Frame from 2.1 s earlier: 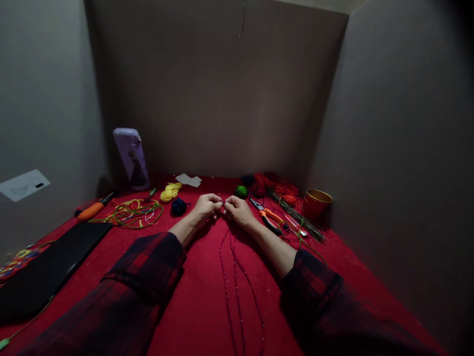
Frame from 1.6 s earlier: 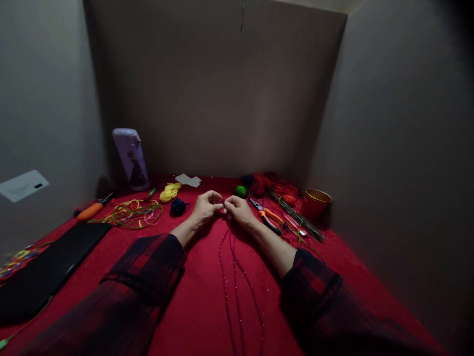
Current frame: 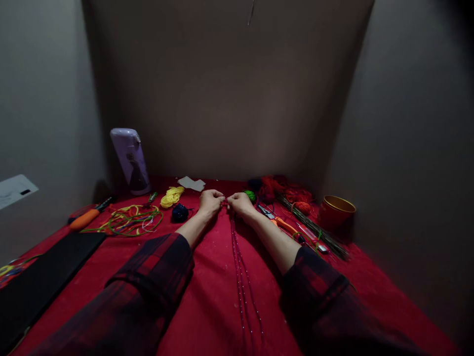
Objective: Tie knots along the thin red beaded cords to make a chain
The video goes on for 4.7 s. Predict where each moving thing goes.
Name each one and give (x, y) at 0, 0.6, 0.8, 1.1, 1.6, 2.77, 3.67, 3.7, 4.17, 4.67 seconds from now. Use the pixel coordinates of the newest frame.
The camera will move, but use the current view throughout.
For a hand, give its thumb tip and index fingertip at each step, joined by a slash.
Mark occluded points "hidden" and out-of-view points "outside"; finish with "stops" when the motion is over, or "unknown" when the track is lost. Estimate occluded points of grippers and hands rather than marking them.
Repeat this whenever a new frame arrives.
thin red beaded cords: (237, 259) (237, 256) (236, 257) (237, 257) (238, 257) (239, 260) (249, 287) (249, 289) (229, 273) (232, 265)
left hand: (224, 198)/(224, 198) (227, 197)/(226, 199) (225, 199)/(226, 200) (224, 200)/(225, 202) (220, 199)/(223, 202) (221, 200)/(222, 202) outside/(236, 352) outside (227, 218)/(231, 223) unknown
right hand: (225, 198)/(227, 206) (227, 199)/(227, 206) (229, 200)/(227, 204) (229, 203)/(226, 202) (231, 207)/(230, 212) unknown

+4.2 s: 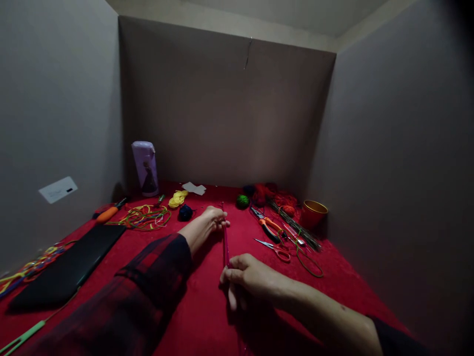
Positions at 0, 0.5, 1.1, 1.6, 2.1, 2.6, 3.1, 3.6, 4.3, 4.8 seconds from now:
right hand: (226, 278)/(225, 290) (229, 216)/(227, 219) (228, 218)/(229, 222) (229, 221)/(231, 224) (229, 219)/(230, 219) (230, 220)/(231, 220) (229, 221)/(230, 220) (230, 222)/(231, 222) (231, 219)/(231, 220) (234, 231)/(242, 236)

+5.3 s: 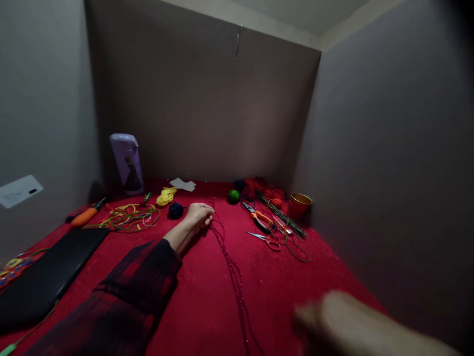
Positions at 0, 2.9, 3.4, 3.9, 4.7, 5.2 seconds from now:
thin red beaded cords: (230, 263) (215, 257) (216, 259) (217, 260) (215, 261) (227, 260)
right hand: (303, 342)/outside (220, 220)/(226, 219) (234, 249)/(240, 258) (225, 207)/(225, 217) (214, 213)/(221, 218) (217, 217)/(225, 217)

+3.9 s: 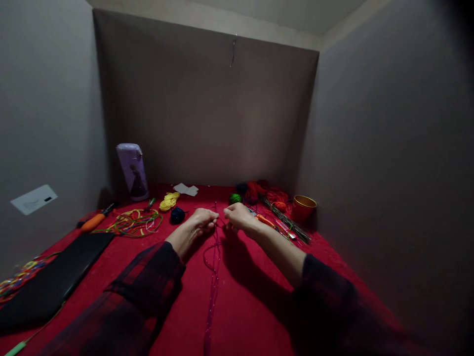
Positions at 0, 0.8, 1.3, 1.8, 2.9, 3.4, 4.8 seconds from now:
thin red beaded cords: (216, 265) (215, 266) (227, 265) (224, 264) (221, 262) (219, 266) (215, 266)
right hand: (224, 211)/(224, 221) (214, 217)/(222, 222) (217, 221)/(224, 221) (217, 220)/(224, 222) (212, 325)/(208, 335) (214, 210)/(214, 221) (250, 210)/(255, 224)

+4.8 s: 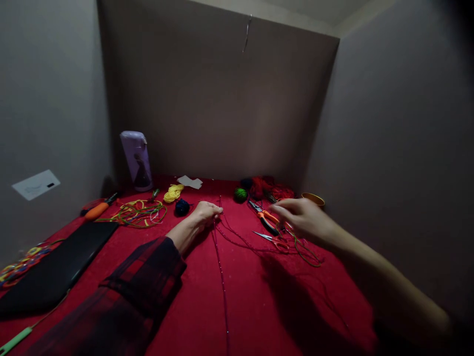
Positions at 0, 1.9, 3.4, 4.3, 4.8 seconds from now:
right hand: (259, 205)/(263, 219) (223, 215)/(230, 216) (226, 202)/(227, 214) (221, 212)/(227, 216) (223, 214)/(230, 215)

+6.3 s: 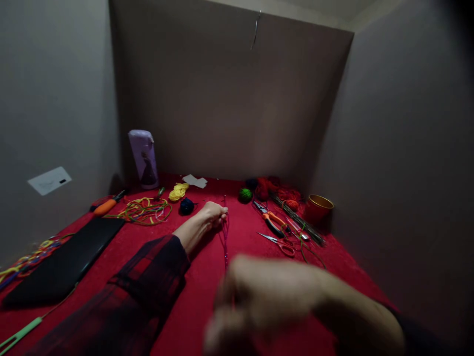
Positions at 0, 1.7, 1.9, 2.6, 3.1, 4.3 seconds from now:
thin red beaded cords: (226, 252) (240, 268) (241, 265) (242, 267) (228, 266) (234, 263)

